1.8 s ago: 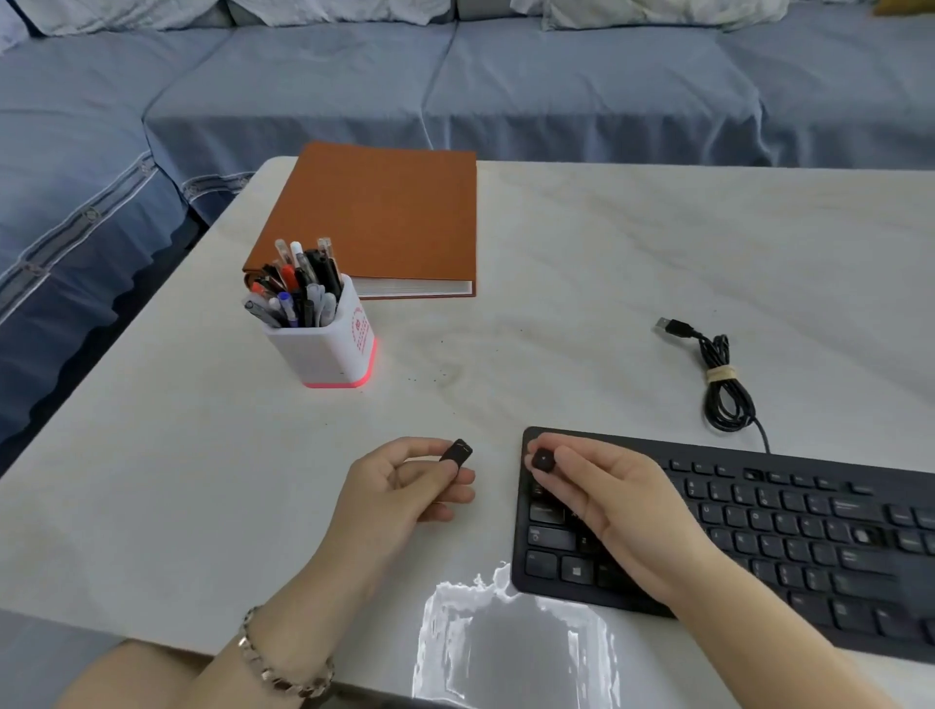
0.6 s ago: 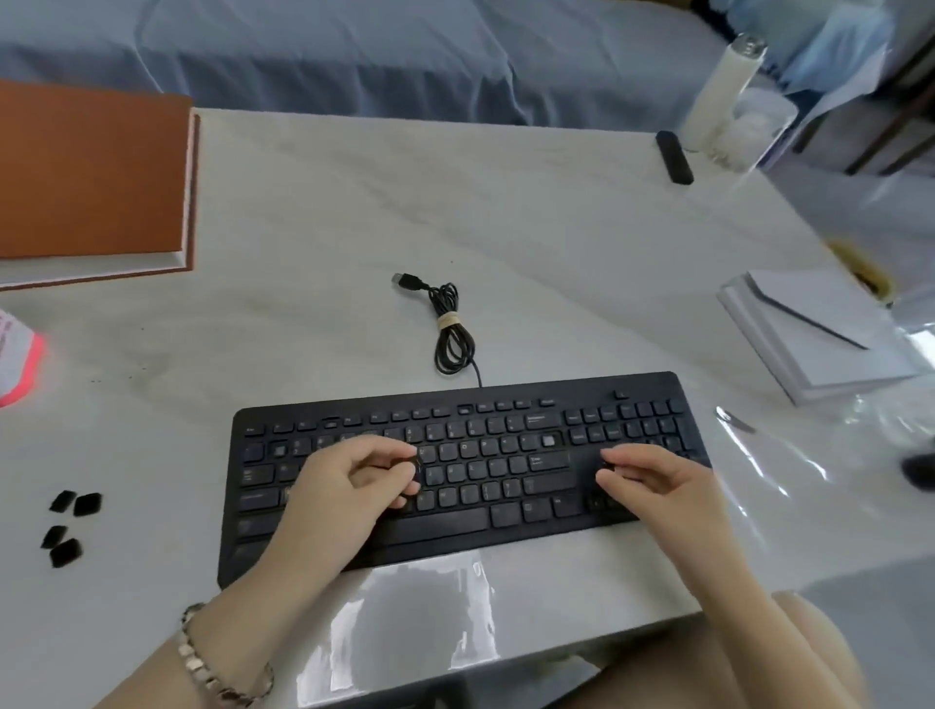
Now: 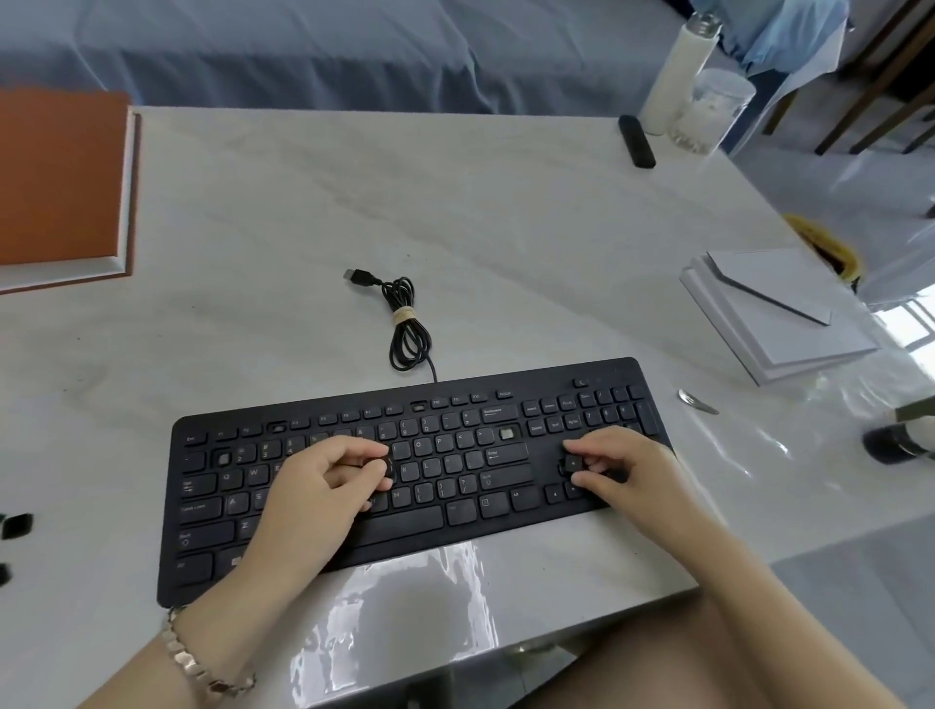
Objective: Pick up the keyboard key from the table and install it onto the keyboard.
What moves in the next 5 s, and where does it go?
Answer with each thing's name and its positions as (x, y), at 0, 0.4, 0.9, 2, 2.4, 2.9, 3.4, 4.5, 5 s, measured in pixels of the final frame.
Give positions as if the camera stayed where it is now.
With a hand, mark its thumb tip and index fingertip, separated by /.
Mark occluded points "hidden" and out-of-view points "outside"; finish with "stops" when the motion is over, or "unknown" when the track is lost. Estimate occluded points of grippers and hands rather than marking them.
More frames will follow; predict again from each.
wide black keycap: (387, 466) (385, 464) (385, 465) (385, 465) (384, 464) (385, 464) (421, 459) (514, 429) (511, 430)
left hand: (379, 462)/(391, 453) (378, 464)/(390, 455) (376, 466)/(388, 457) (376, 465)/(389, 456) (377, 463)/(390, 454) (378, 465)/(390, 456) (428, 478)/(424, 444) (421, 455)/(403, 420) (419, 461)/(403, 418)
right hand: (572, 478)/(557, 447) (580, 468)/(562, 454) (576, 480)/(560, 465) (575, 475)/(561, 467) (560, 462)/(564, 458) (559, 466)/(571, 466) (441, 463)/(440, 449) (514, 425)/(508, 422) (512, 421)/(508, 421)

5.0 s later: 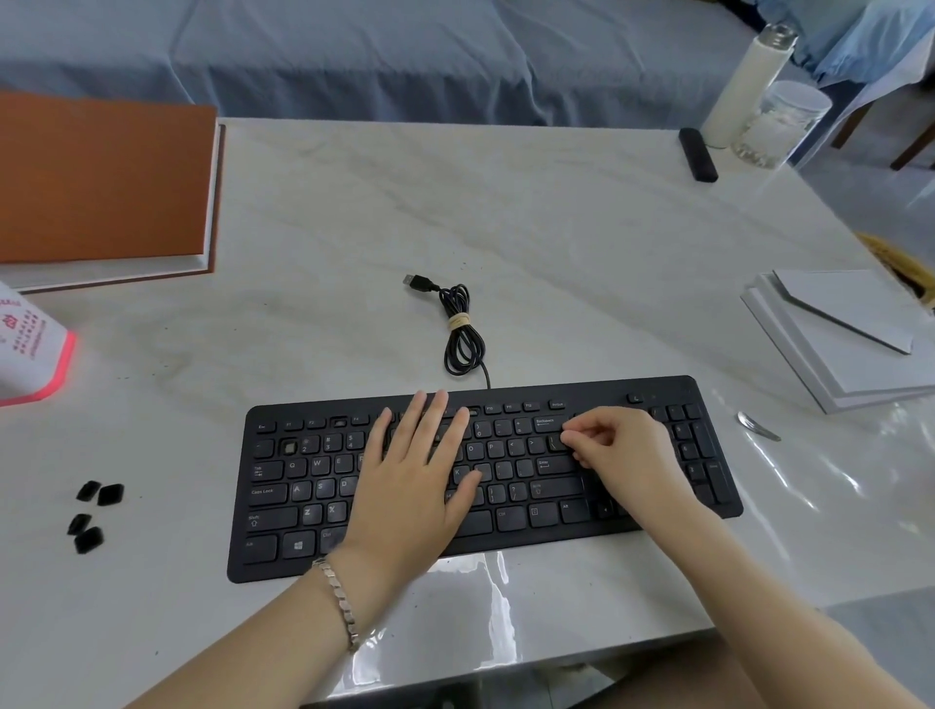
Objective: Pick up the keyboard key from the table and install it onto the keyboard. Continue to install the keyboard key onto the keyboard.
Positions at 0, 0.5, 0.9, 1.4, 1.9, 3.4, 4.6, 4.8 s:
small black keycap: (88, 490) (88, 490) (88, 490) (88, 490) hidden (150, 462) (488, 453) (507, 436)
black square keycap: (111, 494) (111, 494) (111, 494) (111, 494) (74, 495) (65, 490) (281, 470) (288, 467)
left hand: (470, 465)/(454, 422) (469, 468)/(454, 421) (470, 469)/(456, 423) (294, 456)/(301, 409) (112, 494)/(121, 492) (101, 489)/(116, 468) (292, 469)/(313, 450) (303, 464)/(322, 442)
right hand: (563, 433)/(559, 432) (555, 436)/(557, 433) (555, 439)/(560, 433) (441, 461)/(422, 458) (201, 484)/(185, 484) (156, 486)/(135, 448) (489, 469)/(484, 456) (503, 443)/(498, 434)

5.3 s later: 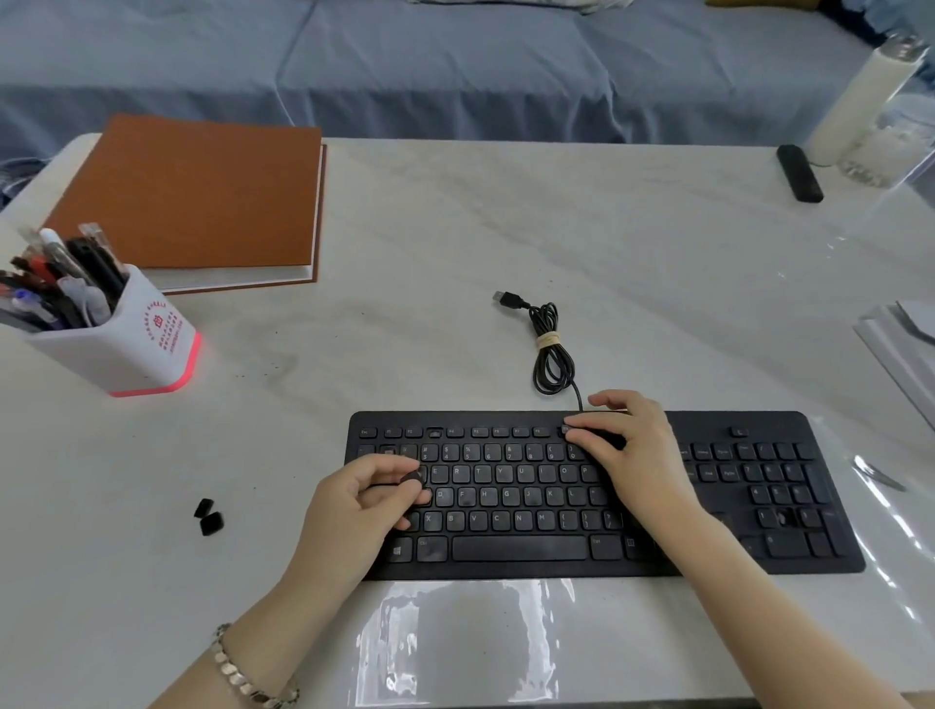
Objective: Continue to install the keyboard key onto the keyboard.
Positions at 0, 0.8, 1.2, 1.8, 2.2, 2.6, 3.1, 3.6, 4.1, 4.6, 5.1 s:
black square keycap: (412, 477) (412, 476) (411, 480) (370, 449) (369, 451) (377, 453) (379, 450) (383, 452) stops
left hand: (417, 482)/(425, 469) (414, 484)/(423, 468) (425, 492)/(421, 468) (385, 455)/(388, 436) (376, 464)/(382, 439) (384, 462)/(388, 442) (387, 458)/(392, 440) (388, 458)/(394, 439) (387, 456)/(392, 434) (388, 456)/(399, 438) (398, 443)/(361, 398)

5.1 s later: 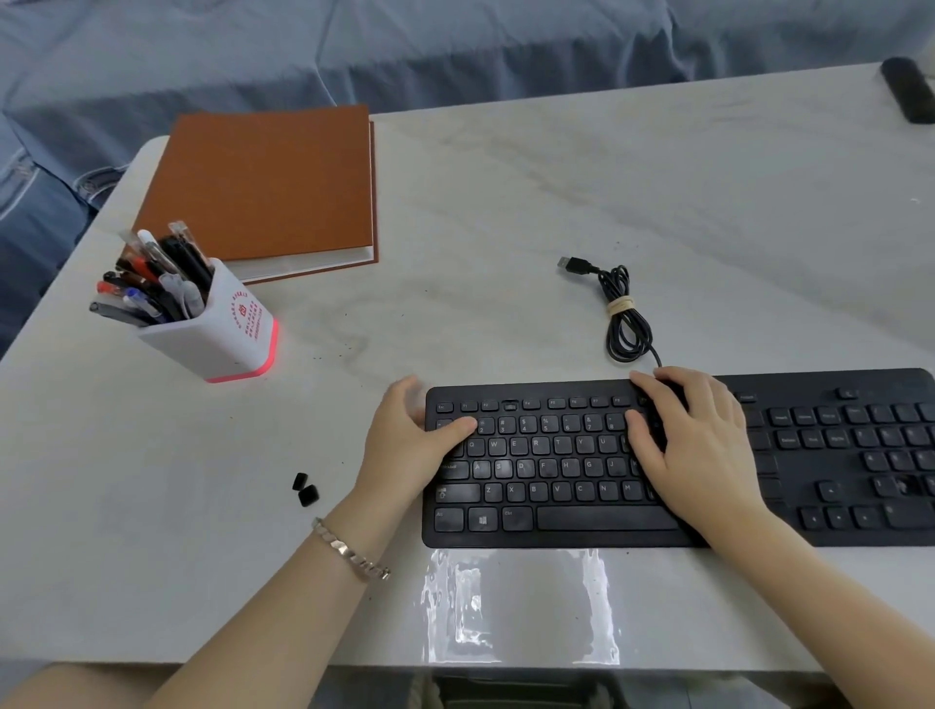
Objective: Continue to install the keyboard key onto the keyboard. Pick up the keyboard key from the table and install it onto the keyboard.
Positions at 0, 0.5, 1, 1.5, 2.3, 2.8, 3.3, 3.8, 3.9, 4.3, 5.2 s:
small black keycap: (299, 481) (299, 481) (309, 481) (318, 480) (456, 436) (514, 451) (545, 461) (549, 412) (534, 399) (510, 404) (510, 405)
black square keycap: (308, 496) (308, 496) hidden hidden hidden hidden hidden (401, 454) (396, 460) (397, 469) (404, 470)
left hand: (473, 417)/(433, 374) (471, 417)/(445, 412) (335, 439)/(333, 407) (337, 480)/(333, 475) (450, 431)/(453, 424) (511, 441)/(515, 425) (505, 452)/(515, 449) (421, 442)/(438, 427) (416, 449)/(434, 435) (418, 459)/(430, 447) (424, 463)/(442, 453)
right hand: (635, 406)/(638, 377) (634, 406)/(638, 379) (635, 408)/(639, 379) (633, 409)/(637, 380) (626, 412)/(620, 384) (516, 476)/(491, 424) (536, 479)/(529, 460) (542, 413)/(544, 401) (527, 401)/(527, 390) (504, 401)/(500, 391) (500, 401)/(501, 380)

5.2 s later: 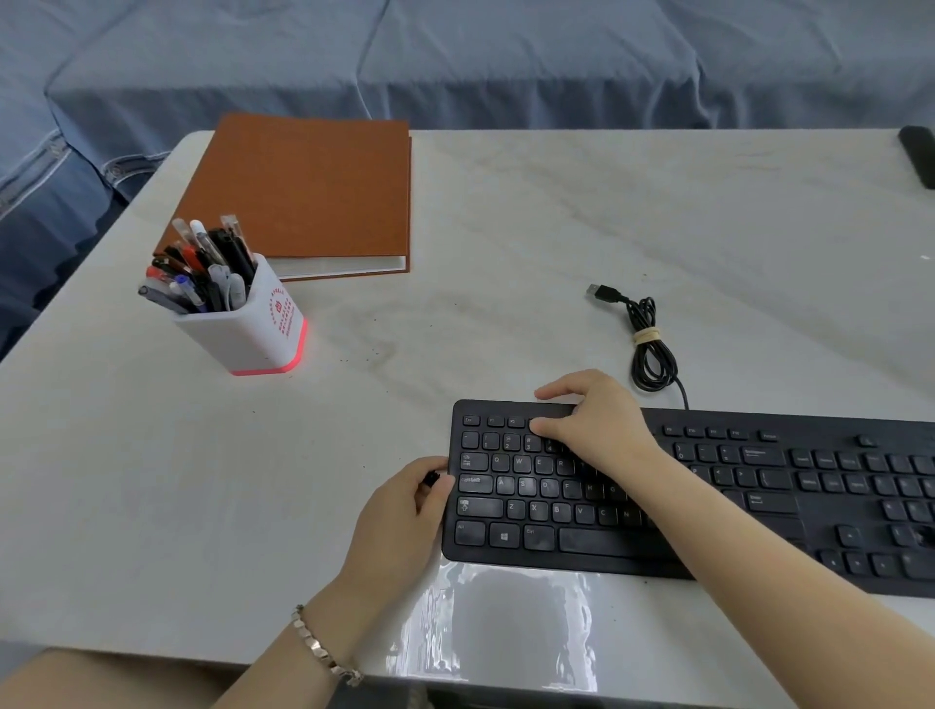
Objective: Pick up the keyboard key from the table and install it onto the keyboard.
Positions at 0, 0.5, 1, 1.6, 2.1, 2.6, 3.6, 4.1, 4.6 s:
black square keycap: (431, 478) (431, 477) (494, 470) (614, 457) (665, 491) (872, 530) outside (924, 535) (917, 537)
left hand: (447, 473)/(468, 464) (449, 472)/(470, 469) (440, 440)/(459, 435) (611, 455)/(617, 443) (649, 474)/(662, 491) (673, 462)/(690, 434) (697, 460)/(637, 430) (691, 463)/(638, 426) (682, 472)/(638, 427)
right hand: (527, 418)/(529, 397) (534, 417)/(532, 397) (575, 437)/(577, 448) (618, 466)/(611, 430) (652, 513)/(645, 447) (831, 546)/(862, 531) (907, 544)/(921, 518) (927, 545)/(921, 532) (930, 555)/(926, 540)

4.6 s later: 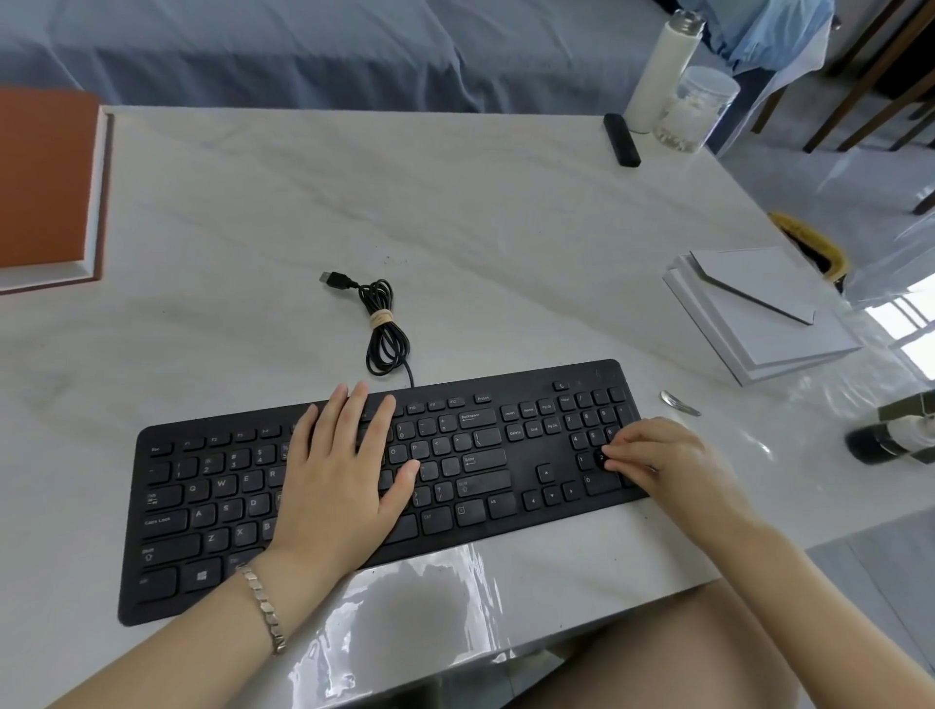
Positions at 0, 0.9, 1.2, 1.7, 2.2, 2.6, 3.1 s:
right hand: (615, 471)/(609, 459) (599, 456)/(599, 440) (600, 459)/(599, 441) (599, 454)/(599, 438) (599, 455)/(594, 438) (598, 455)/(593, 441) (602, 472)/(600, 461)

